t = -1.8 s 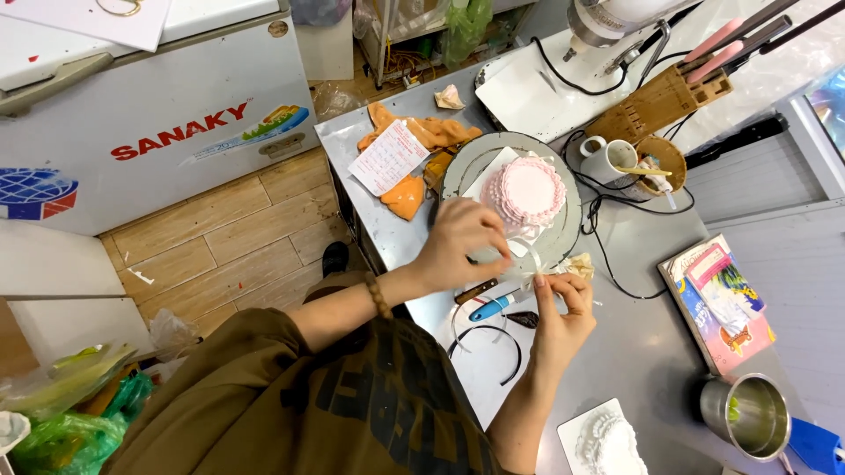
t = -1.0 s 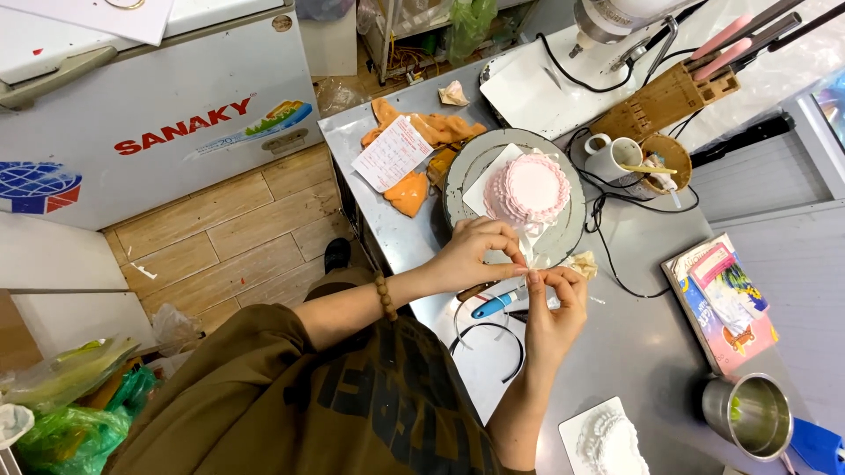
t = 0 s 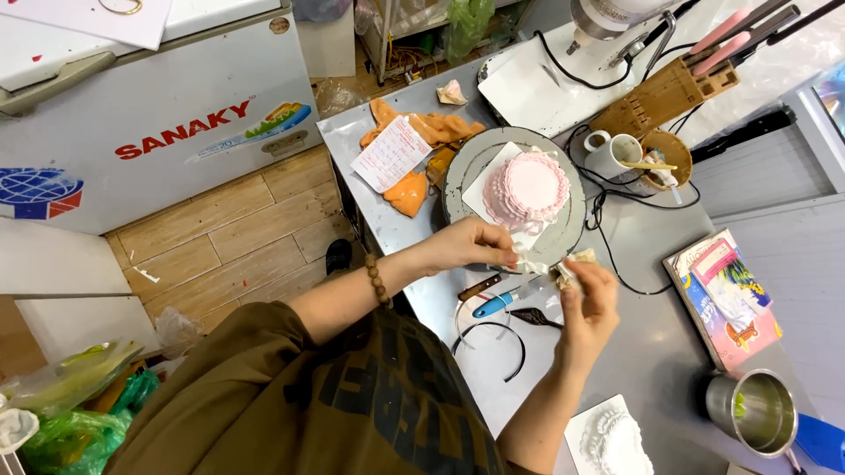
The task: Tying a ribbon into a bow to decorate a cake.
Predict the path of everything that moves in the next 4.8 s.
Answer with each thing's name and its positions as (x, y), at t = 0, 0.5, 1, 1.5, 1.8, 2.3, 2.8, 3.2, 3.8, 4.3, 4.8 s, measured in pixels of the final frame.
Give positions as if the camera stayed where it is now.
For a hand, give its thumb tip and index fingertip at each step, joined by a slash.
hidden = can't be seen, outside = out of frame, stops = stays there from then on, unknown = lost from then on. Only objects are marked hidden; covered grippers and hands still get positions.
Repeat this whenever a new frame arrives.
white ribbon: (528, 264) (530, 273) (529, 268) (539, 274) (539, 278) (530, 281) (536, 269) (542, 275) (536, 274) (532, 273) (525, 268)
left hand: (512, 259)/(512, 267) (518, 273)/(526, 273) (521, 274)/(525, 276) (526, 290)/(531, 286) (527, 297)/(522, 288) (519, 291)/(522, 284) (520, 281)/(527, 271) (520, 280)/(522, 261) (521, 277)/(529, 247) (514, 268)/(524, 243) (511, 263)/(519, 249)
right hand: (560, 282)/(572, 266) (546, 288)/(549, 265) (537, 280)/(533, 284) (544, 285)/(538, 291) (551, 285)/(545, 292) (544, 283)/(539, 286) (543, 287)/(550, 262) (542, 286)/(543, 278) (535, 284)/(536, 276) (545, 290)/(536, 271) (533, 283)/(552, 263)

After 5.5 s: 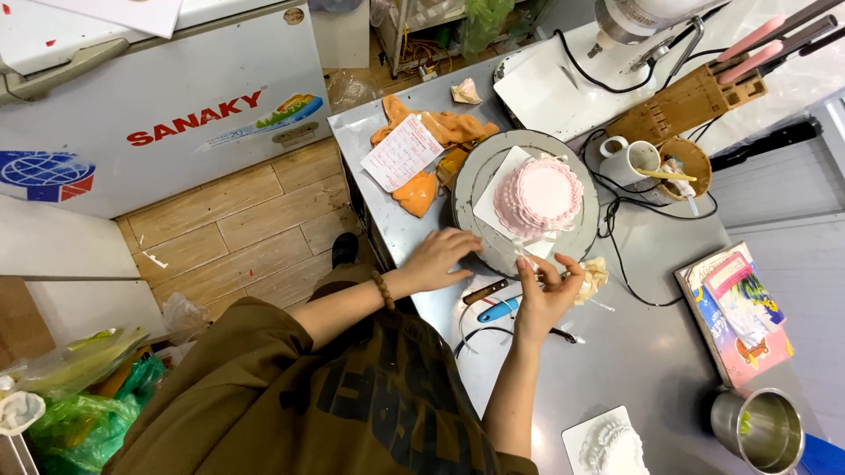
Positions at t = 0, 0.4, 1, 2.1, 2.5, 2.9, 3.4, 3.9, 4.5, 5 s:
white ribbon: (539, 265) (539, 234) (547, 231) (542, 233) (542, 235) (543, 236) (531, 231) (540, 235) (549, 239) (549, 239)
left hand: (468, 276)/(478, 248) (477, 300)/(497, 278) (477, 301)/(498, 281) (479, 312)/(501, 291) (479, 313)/(502, 293) (479, 313)/(502, 293) (472, 287)/(486, 271) (482, 304)/(496, 291) stops
right hand: (521, 262)/(555, 258) (529, 234)/(566, 232) (533, 230)/(569, 236) (534, 248)/(537, 251) (530, 245)/(534, 247) (530, 242)/(534, 245) (519, 242)/(525, 244) (529, 244)/(534, 250) (539, 248)/(543, 250) (536, 248)/(542, 252)

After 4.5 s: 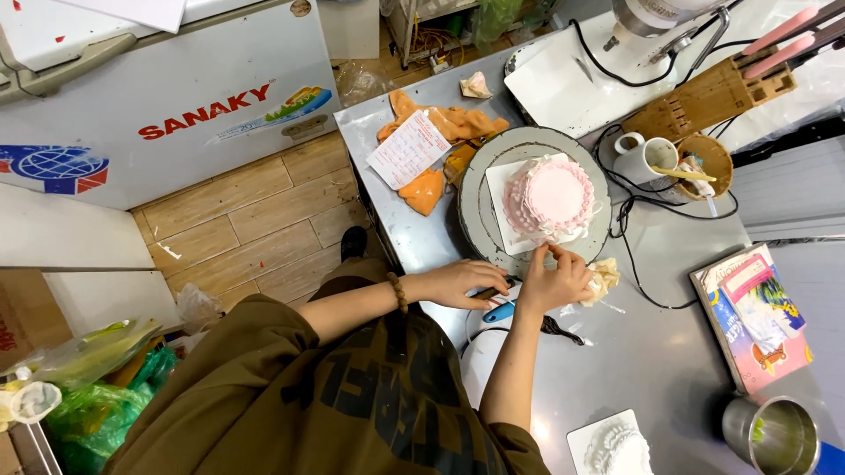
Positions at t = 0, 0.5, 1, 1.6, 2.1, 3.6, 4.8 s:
left hand: (486, 309)/(504, 295) (486, 303)/(502, 291) (493, 213)/(489, 202) (507, 212)/(501, 208) (508, 208)/(503, 205) (503, 243)/(499, 240) (459, 269)/(468, 229)
right hand: (545, 245)/(550, 248) (542, 246)/(549, 250) (535, 287)/(549, 281) (533, 287)/(541, 283) (531, 287)/(537, 282) (533, 246)/(541, 250) (586, 313)/(595, 313)

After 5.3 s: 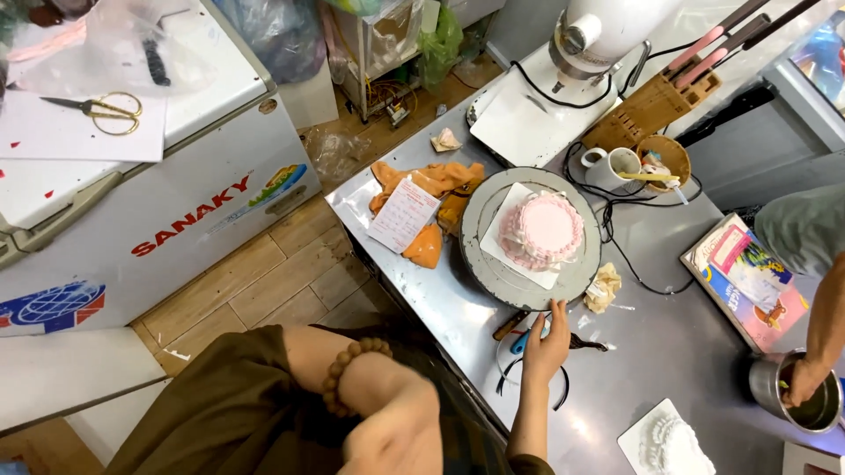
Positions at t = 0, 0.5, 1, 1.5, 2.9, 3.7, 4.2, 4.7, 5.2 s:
left hand: (501, 344)/(510, 317) (454, 283)/(459, 252) (465, 274)/(471, 246) (461, 268)/(473, 240) stops
right hand: (540, 316)/(554, 302) (561, 323)/(566, 316) (579, 277)/(585, 277) (551, 269)/(560, 272) (550, 264)/(555, 273) (550, 265)/(555, 272) (553, 269)/(559, 279) (543, 274)/(548, 279) (543, 273)/(548, 279)

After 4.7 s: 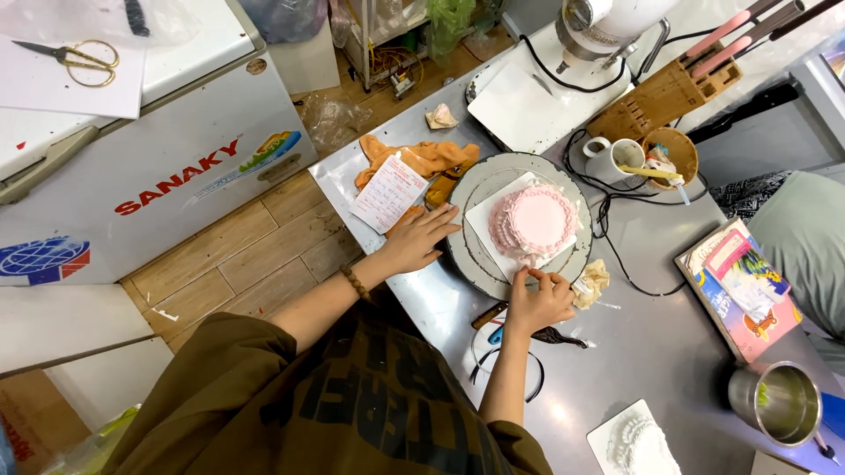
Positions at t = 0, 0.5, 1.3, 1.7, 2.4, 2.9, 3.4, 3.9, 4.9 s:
left hand: (439, 253)/(458, 226) (439, 255)/(459, 228) (434, 262)/(458, 233) (423, 262)/(447, 234) (448, 271)/(465, 244) (460, 284)/(472, 256) (453, 280)/(466, 251) (455, 280)/(467, 250) (460, 277)/(474, 249)
right hand: (525, 269)/(530, 274) (526, 268)/(530, 274) (526, 259)/(532, 260) (549, 312)/(553, 322) outside outside outside outside outside

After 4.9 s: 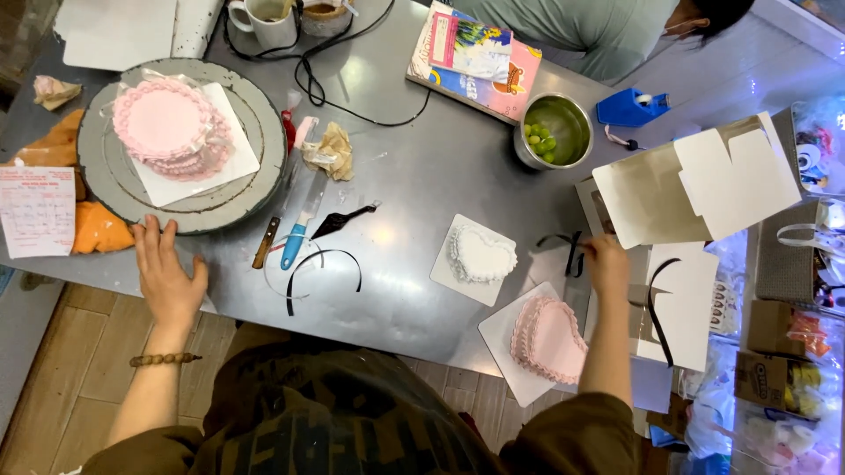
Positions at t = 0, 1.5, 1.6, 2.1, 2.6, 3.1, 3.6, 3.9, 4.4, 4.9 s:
white ribbon: (265, 274) (265, 274) (265, 274) (266, 267) (212, 284) (167, 256) (179, 256) (190, 279) (170, 248) (169, 235)
long black ribbon: (578, 251) hidden (512, 186) (434, 221) stops
left hand: (195, 256)/(170, 222) (262, 251)/(264, 244) (265, 254)/(268, 247) (174, 297)/(167, 299) (74, 300)/(102, 294) outside/(12, 294) (25, 266)/(55, 255) (2, 296)/(14, 292) (55, 262)/(64, 251) (47, 254)/(52, 237)

